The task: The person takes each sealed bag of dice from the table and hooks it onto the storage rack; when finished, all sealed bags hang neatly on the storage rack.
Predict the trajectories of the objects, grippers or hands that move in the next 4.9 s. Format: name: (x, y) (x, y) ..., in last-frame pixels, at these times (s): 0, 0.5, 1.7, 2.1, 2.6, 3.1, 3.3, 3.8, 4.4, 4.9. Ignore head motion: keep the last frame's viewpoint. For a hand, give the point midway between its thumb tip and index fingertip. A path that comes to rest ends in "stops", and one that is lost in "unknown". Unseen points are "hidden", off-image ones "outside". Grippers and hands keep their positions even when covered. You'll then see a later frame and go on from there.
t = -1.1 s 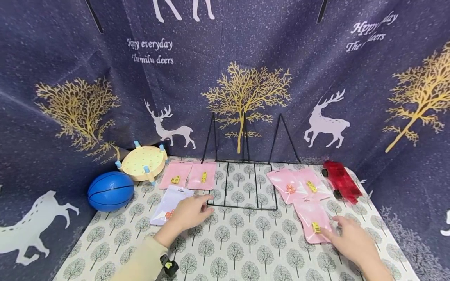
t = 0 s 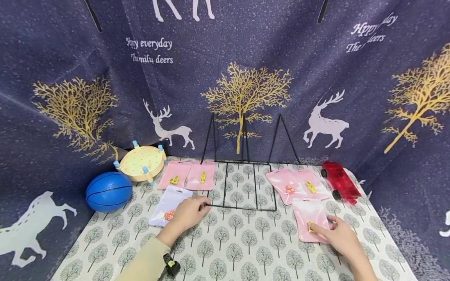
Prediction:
pink sealed bag with yellow dice: (311, 221) (312, 222) (312, 219) (311, 209) (311, 199) (306, 190) (303, 188) (299, 183) (293, 174) (290, 160)
right hand: (321, 221) (320, 224) (321, 224) (317, 216) (318, 204) (311, 197) (308, 196) (303, 191) (297, 182) (294, 170)

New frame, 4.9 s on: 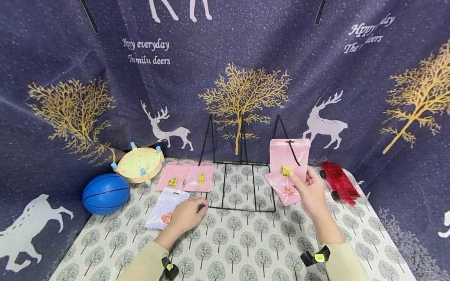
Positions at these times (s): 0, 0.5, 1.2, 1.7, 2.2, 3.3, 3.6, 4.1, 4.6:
pink sealed bag with yellow dice: (288, 161) (283, 150) (279, 139) stops
right hand: (292, 171) (287, 158) (282, 147) (282, 146) (286, 153) (295, 181) (293, 183) (290, 188) (291, 188)

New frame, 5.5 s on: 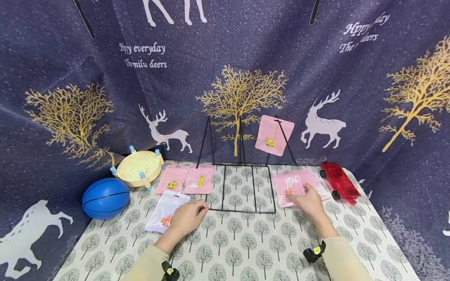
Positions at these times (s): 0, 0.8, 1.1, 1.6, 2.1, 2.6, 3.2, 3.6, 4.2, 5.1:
pink sealed bag with red dice: (290, 189) (293, 189) (295, 188) (300, 185) (301, 185) (301, 185) (299, 185) (297, 183) (294, 180) (288, 168)
right hand: (292, 192) (295, 192) (298, 193) (303, 193) (305, 196) (304, 194) (300, 196) (299, 193) (296, 189) (290, 175)

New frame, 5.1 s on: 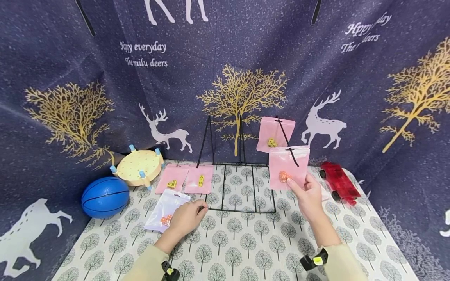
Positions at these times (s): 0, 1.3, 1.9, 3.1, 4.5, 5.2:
pink sealed bag with red dice: (288, 168) (279, 143) (279, 140) stops
pink sealed bag with yellow dice: (315, 186) (315, 186) (315, 186) (315, 186) (306, 184) (303, 186)
right hand: (290, 176) (281, 154) (280, 149) (285, 172) (304, 182) (306, 186)

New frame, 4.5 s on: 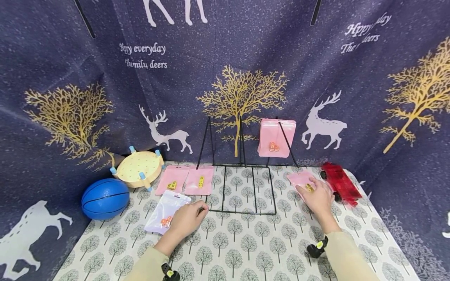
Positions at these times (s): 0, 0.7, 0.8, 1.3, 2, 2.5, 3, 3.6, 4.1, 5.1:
pink sealed bag with yellow dice: (307, 185) (304, 187) (304, 187) (305, 188) (304, 189) (303, 190) (301, 193) (294, 193) (283, 192) (265, 190)
right hand: (304, 183) (306, 187) (307, 187) (310, 188) (310, 190) (305, 194) (305, 195) (298, 197) (286, 198) (270, 196)

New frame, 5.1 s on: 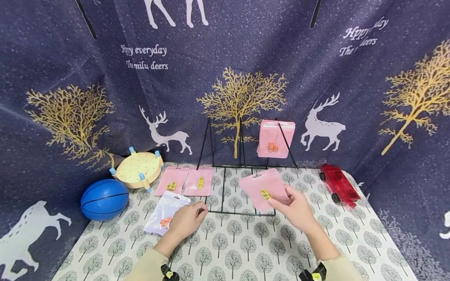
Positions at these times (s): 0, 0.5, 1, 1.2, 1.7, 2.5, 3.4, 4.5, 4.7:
pink sealed bag with yellow dice: (265, 190) (255, 186) (251, 183) (251, 181) (250, 175) (248, 164) (244, 148) (242, 141) (241, 141)
right hand: (270, 197) (262, 196) (257, 190) (257, 189) (255, 182) (252, 170) (248, 155) (246, 149) (246, 150)

